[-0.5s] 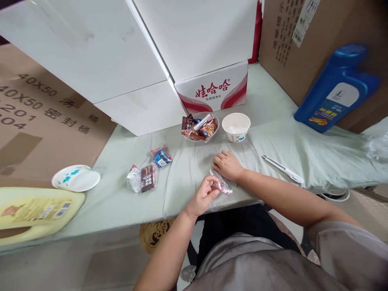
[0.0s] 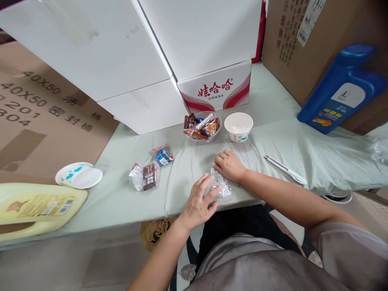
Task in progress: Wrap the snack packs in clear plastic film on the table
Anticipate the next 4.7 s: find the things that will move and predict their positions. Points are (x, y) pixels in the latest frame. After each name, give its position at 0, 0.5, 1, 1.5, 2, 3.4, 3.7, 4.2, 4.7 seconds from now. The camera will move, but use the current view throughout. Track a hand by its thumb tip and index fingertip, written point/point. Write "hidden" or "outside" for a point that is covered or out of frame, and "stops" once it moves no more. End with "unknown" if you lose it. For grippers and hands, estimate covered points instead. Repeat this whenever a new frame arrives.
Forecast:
small folded clear plastic film: (221, 184) (221, 181) (218, 171) (217, 171) (215, 168) hidden hidden hidden hidden
clear plastic film sheet: (162, 155) (162, 155) (162, 155) (162, 155) (162, 155) (162, 153) (195, 159) (213, 166) (213, 167)
blue snack pack: (164, 158) (164, 158) (164, 158) (164, 158) (164, 158) hidden (192, 161) (203, 168) (199, 170)
red-edged brown snack pack: (161, 150) (161, 150) (161, 150) (161, 150) (161, 150) hidden (198, 156) (215, 165) (216, 166)
left hand: (215, 199)/(221, 190) (213, 182)/(217, 182) (212, 167)/(214, 163) (210, 168)/(213, 167) (209, 164)/(207, 163) (174, 157)/(163, 149) (196, 165)/(194, 153) (208, 164)/(203, 159) (205, 168)/(203, 165)
right hand: (214, 167)/(217, 164) (220, 160)/(223, 158) (217, 162)/(218, 160) (218, 166)/(218, 165) (221, 155)/(222, 157) (220, 159)/(222, 161) (217, 165)/(216, 157) (217, 164)/(217, 155) (276, 162)/(276, 159)

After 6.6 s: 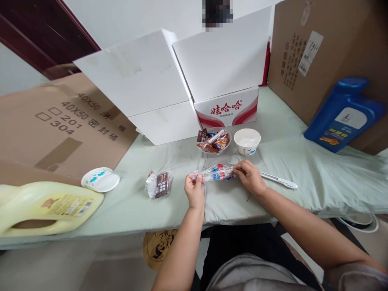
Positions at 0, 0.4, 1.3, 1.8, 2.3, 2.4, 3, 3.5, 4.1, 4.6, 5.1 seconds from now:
clear plastic film sheet: (215, 172) (214, 177) (219, 188) (229, 201) (230, 203) (230, 203) (228, 198) (222, 201) (222, 195) (225, 196) (226, 192)
blue snack pack: (217, 172) (212, 177) (216, 187) (215, 196) (217, 195) stops
red-edged brown snack pack: (225, 171) (222, 176) (229, 183) (235, 195) stops
left hand: (200, 174)/(197, 176) (198, 174)/(193, 177) (222, 204)/(227, 202) (225, 210)/(224, 216) (221, 207)/(221, 208) (221, 207)/(221, 206) (220, 211)/(216, 199) (217, 170)/(210, 167) (189, 160)/(187, 158) (215, 176)/(216, 165) (215, 176)/(215, 165)
right hand: (235, 170)/(234, 171) (231, 175)/(231, 168) (243, 205)/(242, 205) (236, 171)/(234, 172) (230, 172)/(225, 169) (227, 175)/(223, 172) (217, 176)/(217, 173) (218, 180)/(215, 173) (218, 182)/(214, 173) (224, 179)/(222, 166) (240, 164)/(239, 162)

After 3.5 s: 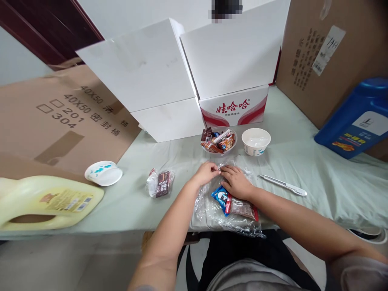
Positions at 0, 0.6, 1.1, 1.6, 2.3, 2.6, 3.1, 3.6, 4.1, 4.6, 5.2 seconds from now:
clear plastic film sheet: (226, 204) (225, 198) (228, 198) (229, 194) (231, 190) (230, 191) (226, 188) (227, 190) (226, 189) (223, 192) (220, 192)
blue snack pack: (221, 198) (221, 198) (221, 198) (221, 198) (221, 198) (221, 198) (221, 198) (221, 198) (221, 198) (221, 198) (230, 185)
red-edged brown snack pack: (242, 209) (242, 209) (242, 209) (242, 209) (242, 209) (242, 209) (242, 209) (242, 209) (250, 193) (243, 174) (228, 176)
left hand: (221, 171)/(214, 168) (192, 159)/(190, 158) (218, 177)/(220, 166) (218, 177)/(218, 166) (218, 177)/(218, 166) (215, 172)/(214, 164) (211, 216)/(211, 207) (200, 225)/(205, 225) (194, 229)/(199, 232) (197, 227)/(202, 225) (204, 231)/(208, 223)
right hand: (221, 182)/(218, 174) (222, 184)/(217, 174) (228, 181)/(226, 167) (245, 166)/(244, 163) (255, 160)/(252, 158) (258, 168)/(256, 169) (262, 234)/(251, 221) (269, 232)/(268, 226) (256, 201)/(247, 190) (251, 181)/(241, 172) (236, 190)/(226, 175)

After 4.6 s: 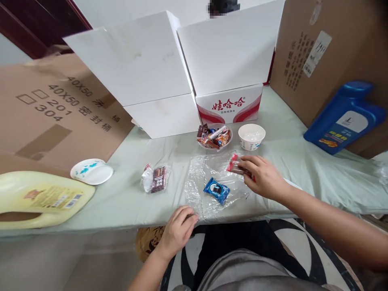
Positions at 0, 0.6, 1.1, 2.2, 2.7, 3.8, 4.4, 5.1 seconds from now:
clear plastic film sheet: (218, 186) (215, 186) (213, 186) (216, 181) (222, 184) (230, 189) (229, 188) (222, 192)
blue snack pack: (216, 190) (225, 180) (229, 177) (207, 135) stops
red-edged brown snack pack: (238, 166) (223, 170) (230, 167) (205, 129) (210, 129) stops
left hand: (192, 219)/(198, 218) (199, 223)/(204, 216) (198, 220)/(204, 216) (196, 220)/(204, 215) (196, 218)/(203, 215) (198, 206)/(203, 202) (206, 206)/(204, 199) (195, 204)/(196, 203)
right hand: (245, 174)/(236, 166) (231, 184)/(221, 170) (237, 179)/(228, 166) (212, 136)/(204, 129) (255, 215)/(247, 209) (243, 216)/(236, 207) (244, 208)/(243, 211) (243, 212)/(246, 209)

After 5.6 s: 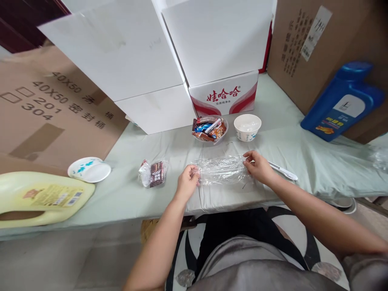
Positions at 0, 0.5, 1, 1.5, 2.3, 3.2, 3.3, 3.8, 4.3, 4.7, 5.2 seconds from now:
clear plastic film sheet: (222, 170) (220, 170) (222, 169) (213, 170) (214, 171) (215, 172) (214, 172) (211, 172) (218, 169) (225, 169) (224, 172)
right hand: (244, 162)/(243, 158) (245, 162)/(242, 158) (240, 156)/(239, 156) (223, 177)/(218, 163) (222, 177)/(218, 163) (222, 177)/(218, 163) (222, 177)/(218, 163) (222, 177)/(218, 163) (222, 178)/(218, 163) (242, 175)/(242, 154) (255, 185)/(252, 186)

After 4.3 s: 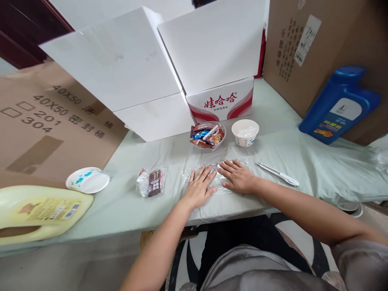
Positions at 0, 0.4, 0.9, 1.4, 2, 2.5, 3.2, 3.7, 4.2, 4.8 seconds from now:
clear plastic film sheet: (217, 176) (224, 176) (224, 180) (226, 180) (231, 181) (237, 197) (225, 184) (222, 184) (222, 183) (217, 178)
left hand: (215, 188)/(217, 173) (214, 187)/(214, 173) (194, 203)/(199, 200) (192, 181)/(194, 181) (208, 179)/(208, 178) (231, 207)/(240, 197) (230, 210)/(241, 198) (231, 207)/(241, 197) (226, 201)/(227, 197) (211, 179)/(212, 180)
right hand: (222, 185)/(218, 169) (242, 182)/(241, 160) (256, 193)/(252, 194) (258, 176)/(255, 176) (256, 175)/(253, 172) (256, 207)/(251, 206) (217, 165)/(215, 161) (220, 183)/(212, 180) (219, 187)/(210, 177) (228, 178)/(216, 174)

